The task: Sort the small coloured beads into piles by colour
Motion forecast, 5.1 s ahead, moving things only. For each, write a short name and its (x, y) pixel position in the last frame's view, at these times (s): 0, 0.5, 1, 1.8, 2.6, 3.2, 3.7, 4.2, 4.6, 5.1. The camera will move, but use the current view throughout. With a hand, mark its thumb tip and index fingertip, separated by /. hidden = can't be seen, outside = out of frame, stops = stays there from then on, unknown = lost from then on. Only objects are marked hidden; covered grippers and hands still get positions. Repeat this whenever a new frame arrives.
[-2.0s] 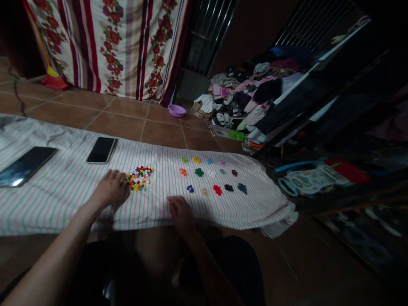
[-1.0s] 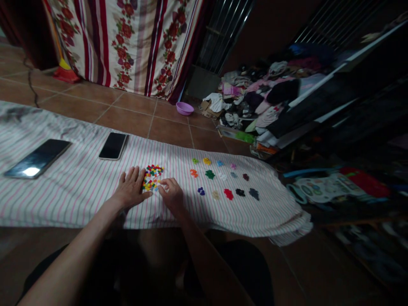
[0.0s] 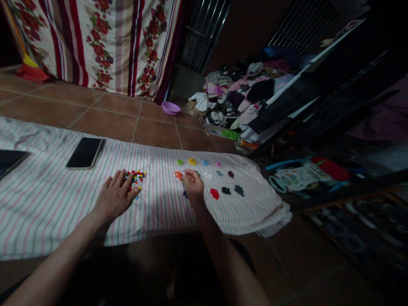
white bead: (184, 173) (210, 172) (209, 172) hidden hidden hidden hidden hidden hidden hidden
light blue bead: hidden hidden hidden (137, 196) (139, 197) (169, 183) (209, 167) (209, 161) (208, 162) hidden
left hand: (136, 190)/(134, 177) (136, 187)/(133, 177) (133, 187)/(133, 178) (129, 197)/(121, 175) (129, 197)/(123, 176) (132, 197)/(124, 174) (140, 195)/(136, 175) (140, 195)/(136, 175) (140, 195)/(136, 175) (145, 192)/(141, 173)
right hand: (184, 176)/(184, 173) (213, 173)/(209, 172) (212, 174)/(208, 172) (140, 199)/(138, 195) (142, 202)/(138, 197) (172, 188)/(167, 184) (209, 168)/(207, 166) (212, 162)/(208, 160) (211, 163)/(207, 161) (208, 160)/(204, 157)

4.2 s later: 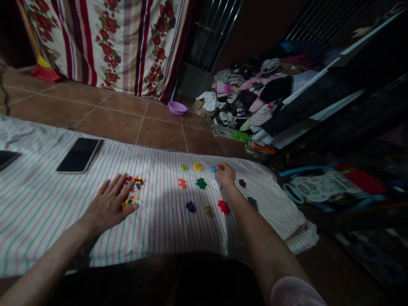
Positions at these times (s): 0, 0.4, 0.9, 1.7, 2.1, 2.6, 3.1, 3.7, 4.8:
pile of mixed coloured beads: (133, 190) (133, 190) (136, 187) (128, 188) (126, 186) (129, 194) (132, 190) (135, 193) (133, 190)
left hand: (136, 206)/(133, 181) (136, 206)/(133, 182) (141, 202)/(139, 179) (138, 211)/(145, 196) (131, 208)/(138, 189) (128, 209)/(117, 187) (129, 199)/(123, 179) (129, 185)/(131, 173) (133, 203)/(131, 184)
right hand: (219, 168)/(216, 166) (218, 169)/(214, 166) (216, 167)/(211, 163) (160, 198)/(151, 197) (156, 199)/(147, 199) (157, 196)/(150, 196) (150, 193)/(140, 191) (144, 189)/(135, 184) (141, 189)/(137, 186)

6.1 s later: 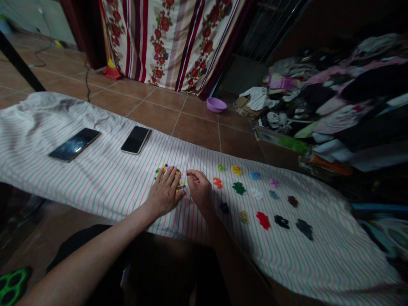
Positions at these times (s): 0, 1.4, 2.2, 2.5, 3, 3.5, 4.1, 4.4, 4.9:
brown bead: (187, 173) (293, 197) (277, 193) (298, 202) (310, 206) hidden hidden hidden hidden
left hand: (183, 191)/(181, 175) (192, 202)/(184, 181) (193, 196)/(190, 181) (193, 196)/(190, 181) (194, 196)/(191, 182) (193, 196)/(190, 182) (193, 198)/(191, 183) (191, 208)/(192, 192) (178, 203)/(181, 184)
right hand: (191, 177)/(185, 173) (294, 196)/(289, 193) (278, 193)/(276, 189) (295, 203)/(292, 199) (313, 211)/(306, 206) unknown

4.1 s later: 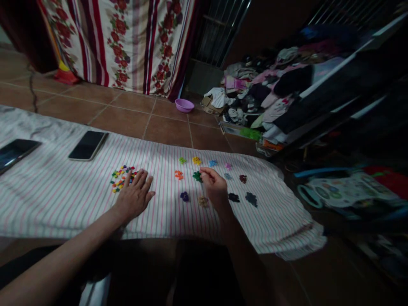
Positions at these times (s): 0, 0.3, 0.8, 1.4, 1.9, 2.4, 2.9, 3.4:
dark grey bead: hidden hidden hidden hidden hidden (136, 183) (139, 181) (159, 174)
left hand: (153, 192)/(152, 179) (150, 203)/(152, 187) (136, 201)/(139, 182) (117, 203)/(123, 183) (103, 203)/(121, 185) unknown
right hand: (203, 173)/(199, 169) (162, 180)/(158, 176) (154, 184)/(148, 181) (144, 186)/(135, 184) (139, 186)/(134, 183) (143, 187)/(135, 185) (146, 184)/(138, 183) (164, 176)/(158, 174)

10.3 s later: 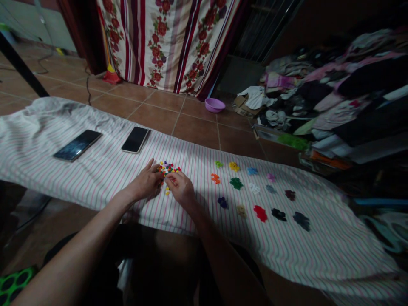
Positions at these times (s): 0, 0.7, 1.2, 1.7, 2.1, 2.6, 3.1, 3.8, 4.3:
light grey bead: (166, 177) (184, 183) (216, 184) (274, 185) (281, 191) (270, 190) hidden hidden hidden
left hand: (158, 182)/(163, 184) (165, 180)/(166, 184) (168, 179)/(165, 182) (168, 180)/(166, 183) (169, 182)/(165, 183) (167, 182)/(165, 181) (169, 182)/(166, 181) (163, 178)/(167, 180) (166, 180)/(173, 169)
right hand: (167, 180)/(165, 179) (186, 187)/(185, 184) (216, 191)/(214, 189) (273, 184)/(272, 185) (282, 191)/(281, 190) (277, 194)/(272, 191) (280, 190)/(275, 186) (184, 188)/(179, 184) (170, 184)/(167, 179)

